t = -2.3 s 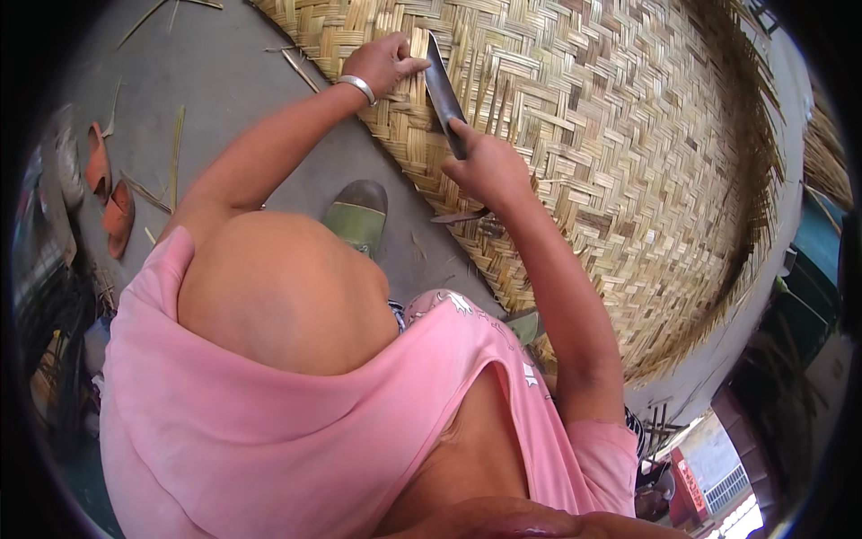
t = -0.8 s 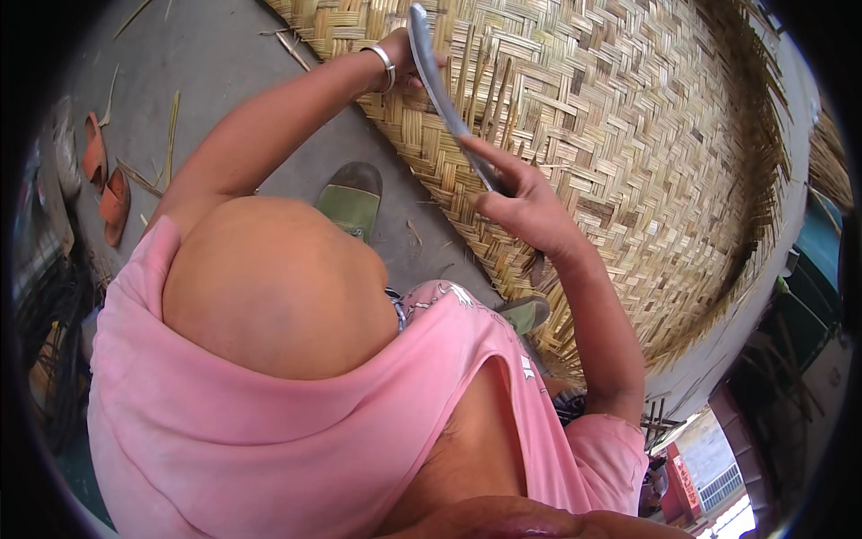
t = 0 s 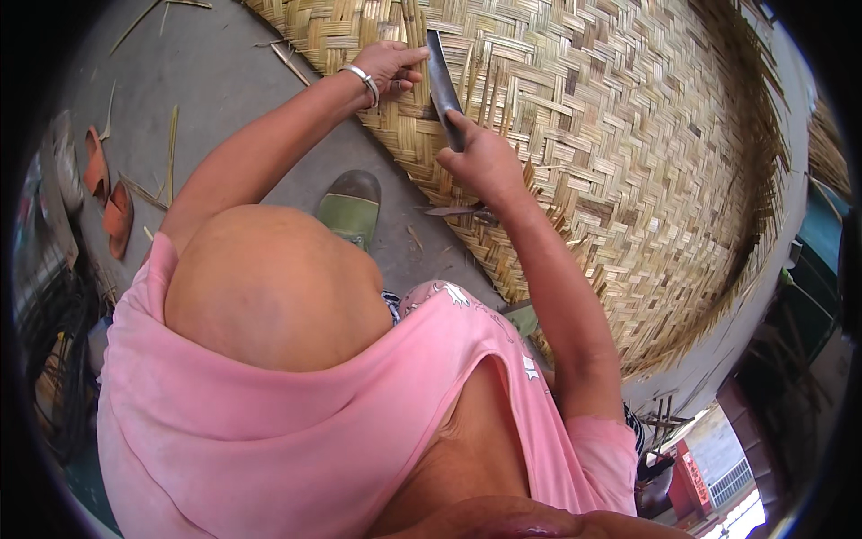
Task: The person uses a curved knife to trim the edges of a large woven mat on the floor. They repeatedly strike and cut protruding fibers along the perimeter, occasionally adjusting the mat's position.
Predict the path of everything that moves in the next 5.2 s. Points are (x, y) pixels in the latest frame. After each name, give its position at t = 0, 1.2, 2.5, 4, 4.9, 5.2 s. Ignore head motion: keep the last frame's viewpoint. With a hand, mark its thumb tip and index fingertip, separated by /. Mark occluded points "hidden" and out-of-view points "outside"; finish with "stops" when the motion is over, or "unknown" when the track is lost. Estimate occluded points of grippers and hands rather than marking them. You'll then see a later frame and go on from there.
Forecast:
curved knife: (448, 108) (443, 99) (466, 137) (479, 146) (462, 130) (464, 132)
left hand: (428, 51)/(418, 60) (428, 73)/(412, 77) (433, 77)/(394, 72) (448, 75)/(436, 84) (453, 76)/(440, 85) (450, 101)/(428, 85)
right hand: (445, 156)/(456, 117) (438, 148)/(448, 105) (474, 198)/(473, 150) (491, 206)/(489, 168) (454, 174)/(465, 134) (458, 176)/(469, 138)

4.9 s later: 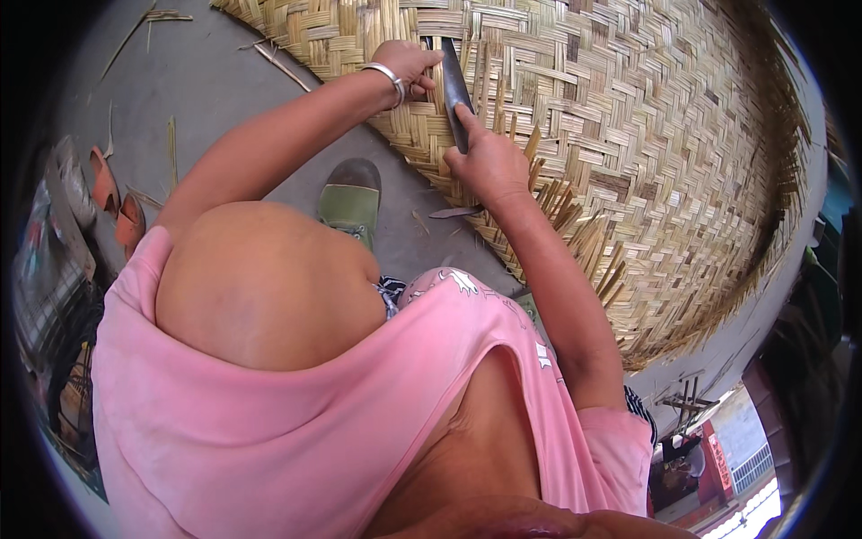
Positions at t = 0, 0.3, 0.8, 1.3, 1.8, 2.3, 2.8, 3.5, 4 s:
curved knife: (459, 108) (460, 110) (541, 174) (541, 162) (544, 157) (527, 157) (493, 149) (483, 128) (483, 126)
left hand: (445, 54)/(433, 64) (444, 79)/(421, 65) (450, 67)/(447, 53) (476, 87)/(474, 91) (490, 88)/(484, 90) (474, 88)/(461, 89) (457, 83)/(450, 87) (462, 79)/(453, 90) (464, 67)/(453, 80)
right hand: (454, 155)/(463, 112) (457, 157)/(467, 116) (568, 262)/(554, 200) (555, 244)/(549, 185) (553, 238)/(551, 180) (540, 235)/(534, 176) (507, 216)/(507, 169) (484, 181)/(487, 135) (485, 181)/(487, 134)

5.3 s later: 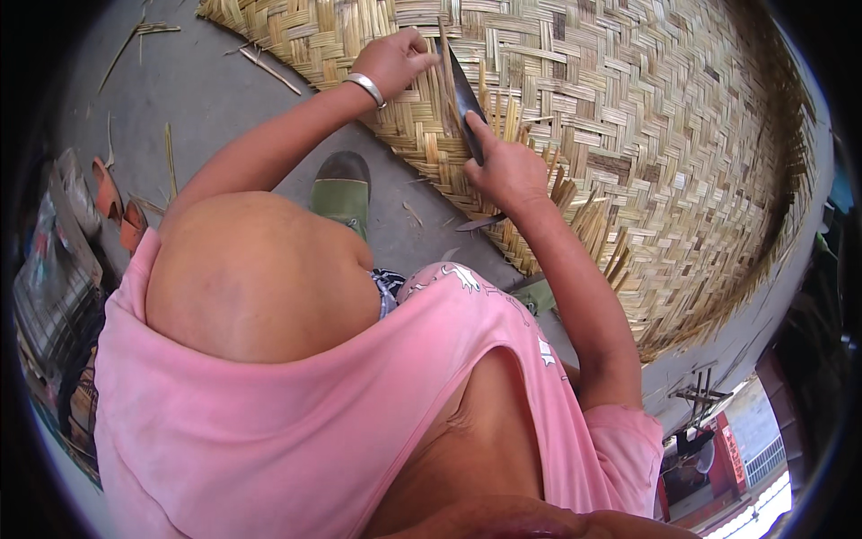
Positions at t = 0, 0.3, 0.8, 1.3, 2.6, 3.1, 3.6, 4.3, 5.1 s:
curved knife: (469, 110) (469, 110) (470, 113) (499, 164) (504, 177) (505, 173) (500, 168) (502, 169) (512, 176)
left hand: (436, 60)/(419, 55) (454, 56)/(443, 74) (462, 63)/(444, 83) (454, 88)/(425, 83) (465, 100)/(453, 109) (470, 97)/(456, 110) (481, 102)/(473, 104) (480, 103)/(469, 111) (478, 114)/(450, 105)
right hand: (475, 165)/(474, 120) (474, 165)/(474, 118) (475, 164)/(472, 117) (516, 233)/(509, 177) (531, 255)/(517, 207) (518, 240)/(517, 190) (505, 223)/(505, 175) (504, 220)/(505, 170) (520, 238)/(517, 186)

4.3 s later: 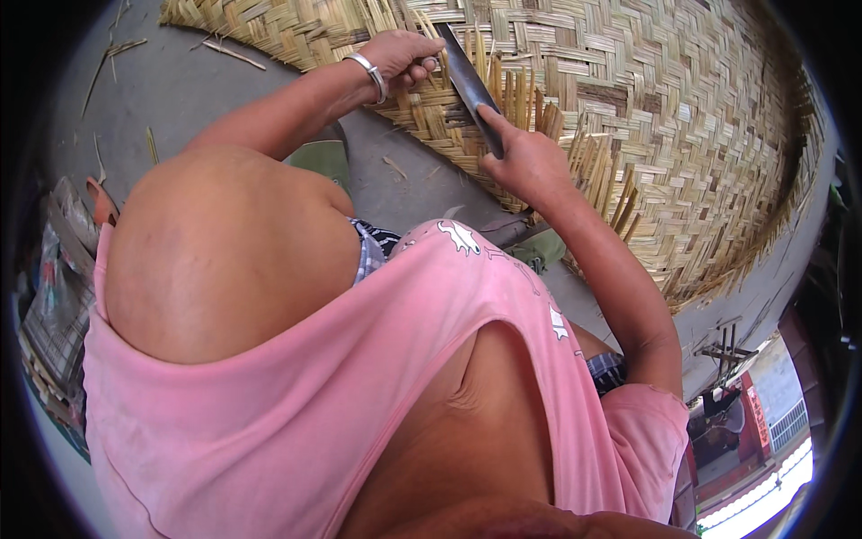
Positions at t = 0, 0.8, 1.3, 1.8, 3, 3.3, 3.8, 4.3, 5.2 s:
curved knife: (482, 108) (493, 113) (566, 162) (511, 140) (490, 113) (490, 113) (557, 192) (549, 161) (510, 131)
left hand: (448, 44)/(438, 55) (450, 58)/(420, 54) (471, 62)/(468, 61) (451, 66)/(432, 75) (458, 60)/(454, 71) (468, 64)/(443, 77) (458, 71)/(435, 73) (486, 87)/(485, 90) (479, 72)/(462, 88)
right hand: (492, 162)/(487, 110) (512, 179)/(501, 124) (599, 262)/(582, 192) (544, 212)/(529, 160) (507, 172)/(499, 124) (508, 172)/(500, 124) (603, 266)/(583, 216) (584, 244)/(563, 181) (528, 189)/(521, 140)

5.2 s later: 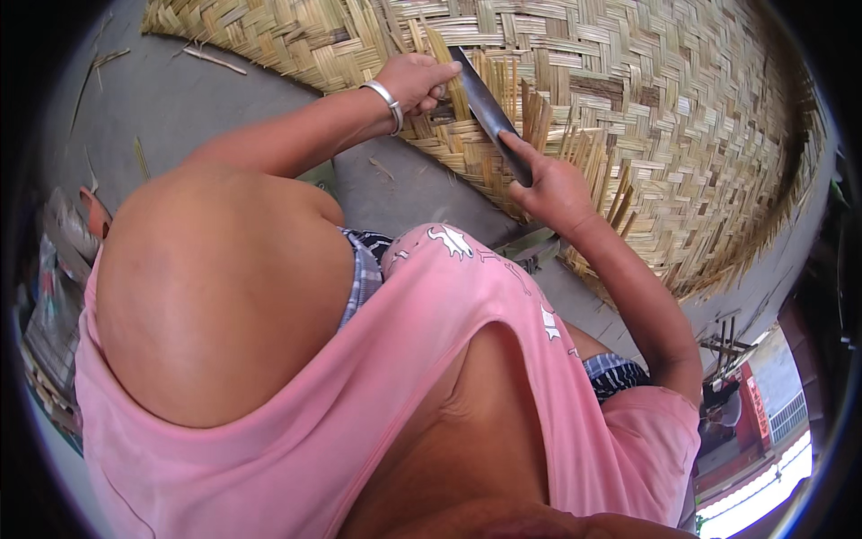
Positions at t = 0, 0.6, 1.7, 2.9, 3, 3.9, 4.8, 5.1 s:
curved knife: (497, 127) (483, 108) (483, 135) outside outside outside outside outside
flat reed strip: hidden hidden hidden hidden hidden (101, 65) (103, 105) (140, 110)
left hand: (462, 66)/(445, 83) (460, 62)/(444, 81) (392, 149)/(384, 142) (215, 3)/(211, 0) (212, 0)/outside (146, 29)/(131, 37) (125, 92)/(122, 99) (142, 102)/(142, 119)
right hand: (517, 187)/(509, 136) (495, 166)/(489, 114) (546, 145)/(503, 128) outside outside (423, 7)/outside (427, 16)/outside (427, 13)/outside

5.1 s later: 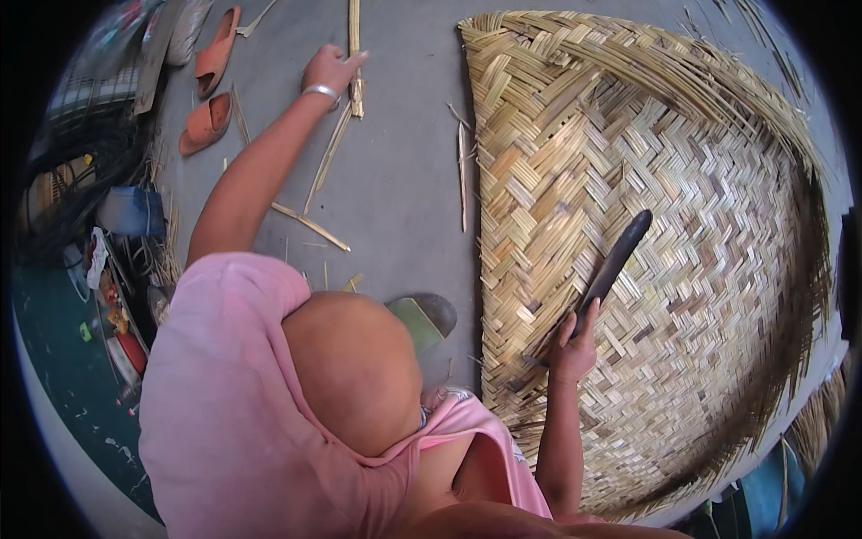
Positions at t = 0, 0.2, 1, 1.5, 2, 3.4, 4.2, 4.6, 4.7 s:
curved knife: (606, 276) (604, 271) (604, 316) (593, 313) (589, 316) (584, 322) (598, 315) (593, 319) (575, 321)
flat reed strip: (356, 57) (358, 56) (549, 253) (543, 253) (543, 256) (537, 251) (558, 253) (570, 239) (586, 218)
left hand: (366, 57)/(344, 62) (364, 56)/(350, 61) (554, 250)/(553, 243) (540, 276)/(541, 267) (547, 281)/(547, 277) (536, 295)/(536, 282) (614, 208)/(608, 205) (609, 207)/(602, 211) (622, 193)/(617, 201)
right hand: (571, 317)/(597, 300) (570, 312)/(596, 295) (581, 333)/(601, 320) (567, 326)/(590, 315) (564, 324)/(592, 313) (567, 331)/(592, 320) (564, 345)/(596, 320) (571, 372)/(594, 341) (565, 368)/(586, 338)

